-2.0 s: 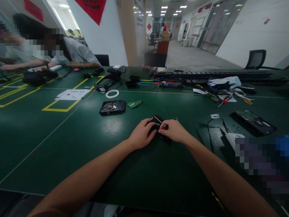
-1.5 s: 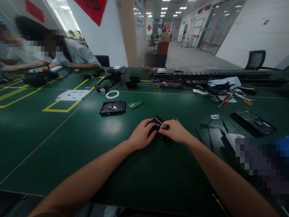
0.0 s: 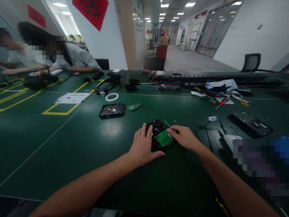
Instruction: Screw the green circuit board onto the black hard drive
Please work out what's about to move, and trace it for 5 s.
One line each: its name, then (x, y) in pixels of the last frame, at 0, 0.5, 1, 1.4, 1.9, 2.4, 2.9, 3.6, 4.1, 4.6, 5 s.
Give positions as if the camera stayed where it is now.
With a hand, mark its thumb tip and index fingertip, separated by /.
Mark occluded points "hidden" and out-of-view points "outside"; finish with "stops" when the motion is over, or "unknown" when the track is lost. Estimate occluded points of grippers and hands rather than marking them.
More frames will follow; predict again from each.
black hard drive with green circuit board: (160, 134) (161, 129) (159, 126) (160, 127) (155, 127) (155, 128) (161, 133) (162, 133) (161, 133) (161, 133) (163, 131)
black and yellow screwdriver: (174, 130) (176, 126) (187, 122) (179, 122) (178, 120) (187, 122) (196, 130) (182, 94) (181, 113) (177, 113) (182, 116)
left hand: (163, 153)/(154, 126) (156, 141)/(155, 123) (160, 139)/(156, 121) (168, 138)/(159, 118) (158, 138)/(152, 121) (152, 141)/(153, 124) (155, 148)/(158, 129) (155, 148)/(157, 127) (155, 147)/(156, 123) (158, 146)/(157, 128) (158, 144)/(159, 127)
right hand: (169, 130)/(170, 135) (173, 128)/(172, 126) (182, 124)/(182, 122) (176, 122)/(177, 120) (176, 120)/(176, 122) (183, 121)/(185, 119) (191, 128)/(194, 125) (180, 94)/(182, 89) (179, 113)/(184, 107) (173, 115)/(176, 109) (181, 113)/(184, 111)

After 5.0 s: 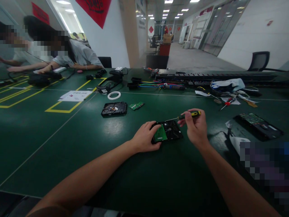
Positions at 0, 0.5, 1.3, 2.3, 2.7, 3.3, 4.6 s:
black hard drive with green circuit board: (167, 131) (168, 133) (170, 138) stops
black and yellow screwdriver: (187, 116) (185, 116) (181, 120) (181, 120) (181, 119) (180, 120) (179, 121)
left hand: (161, 145)/(162, 126) (160, 147)/(164, 130) (160, 140)/(165, 133) (160, 141)/(164, 133) (160, 141)/(164, 134) (161, 142)/(168, 133) (162, 143)/(170, 134)
right hand: (186, 113)/(190, 111) (181, 119)/(192, 106) (177, 124)/(186, 109) (177, 126)/(184, 109) (178, 125)/(187, 107) (178, 125)/(184, 109) (174, 126)/(180, 111)

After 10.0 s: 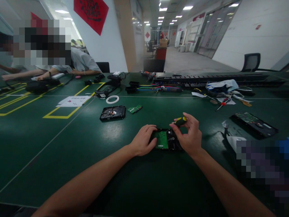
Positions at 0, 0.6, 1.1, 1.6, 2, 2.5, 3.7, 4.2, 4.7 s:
black hard drive with green circuit board: (168, 139) (168, 139) (168, 139) (168, 139) (168, 139) (167, 140) (165, 133) (163, 134) (158, 133)
left hand: (156, 140)/(159, 131) (156, 137)/(156, 136) (156, 139)/(156, 136) (156, 139)/(156, 136) (156, 138)/(156, 136) (162, 151)/(162, 134) (187, 153)/(183, 137) (177, 151)/(178, 145) (147, 142)/(153, 143)
right hand: (172, 127)/(183, 114) (174, 127)/(179, 113) (173, 127)/(178, 114) (176, 126)/(178, 114) (177, 126)/(178, 114) (177, 126)/(180, 113) (178, 123)/(181, 112) (178, 123)/(179, 112) (175, 124)/(177, 112)

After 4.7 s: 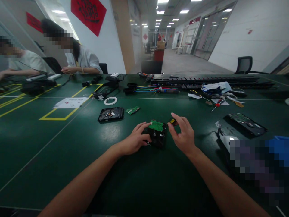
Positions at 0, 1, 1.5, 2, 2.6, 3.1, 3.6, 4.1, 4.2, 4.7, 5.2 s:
black hard drive with green circuit board: (155, 133) (158, 129) stops
left hand: (144, 143)/(151, 143) (155, 143)/(162, 128) (160, 143)/(162, 126) (160, 143)/(161, 127) (160, 142)/(161, 126) stops
right hand: (171, 125)/(172, 113) (172, 125)/(172, 113) (172, 126)/(173, 114) (171, 126)/(174, 114) (171, 127)/(172, 117) (171, 127)/(172, 117) (171, 127)/(173, 116) (171, 128)/(171, 117) (171, 127)/(172, 117) (174, 124)/(171, 115) (173, 117)/(170, 114)

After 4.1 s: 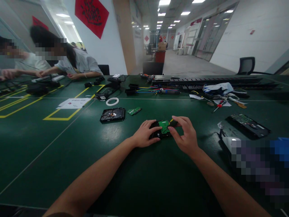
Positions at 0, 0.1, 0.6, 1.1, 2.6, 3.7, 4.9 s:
black and yellow screwdriver: (172, 123) (172, 123) (172, 122) (170, 121) (160, 117) stops
right hand: (172, 128)/(173, 117) (173, 127)/(173, 117) (175, 124)/(173, 115) (175, 117)/(171, 114) (162, 114)/(157, 115) stops

